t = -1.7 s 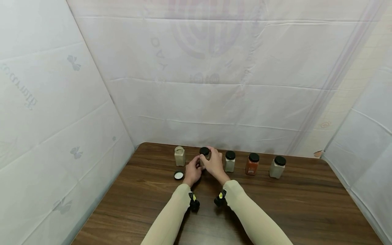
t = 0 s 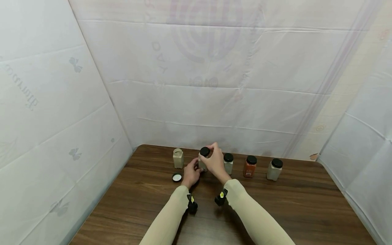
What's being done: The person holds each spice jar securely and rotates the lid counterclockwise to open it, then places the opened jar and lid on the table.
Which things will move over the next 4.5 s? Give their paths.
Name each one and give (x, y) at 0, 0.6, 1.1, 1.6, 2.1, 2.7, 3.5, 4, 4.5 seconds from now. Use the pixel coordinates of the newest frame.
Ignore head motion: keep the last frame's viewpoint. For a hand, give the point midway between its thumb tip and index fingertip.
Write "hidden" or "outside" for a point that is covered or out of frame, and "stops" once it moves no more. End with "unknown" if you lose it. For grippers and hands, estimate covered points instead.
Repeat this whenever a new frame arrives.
black jar lid with white lining: (205, 152) (206, 150) (209, 146) (209, 149) (209, 152) (211, 159) (207, 170) (206, 175) (206, 177)
right hand: (199, 152) (200, 150) (202, 144) (203, 147) (202, 150) (203, 158) (200, 170) (199, 175) (199, 177)

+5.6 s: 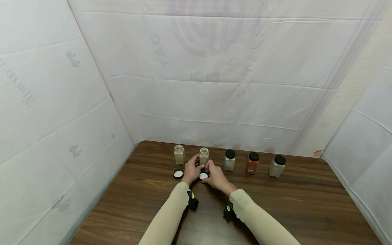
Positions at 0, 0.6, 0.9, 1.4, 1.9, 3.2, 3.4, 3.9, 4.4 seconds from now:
right hand: (199, 175) (198, 175) (199, 175) (200, 173) (201, 169) (206, 160) (207, 160) (211, 159) (219, 159)

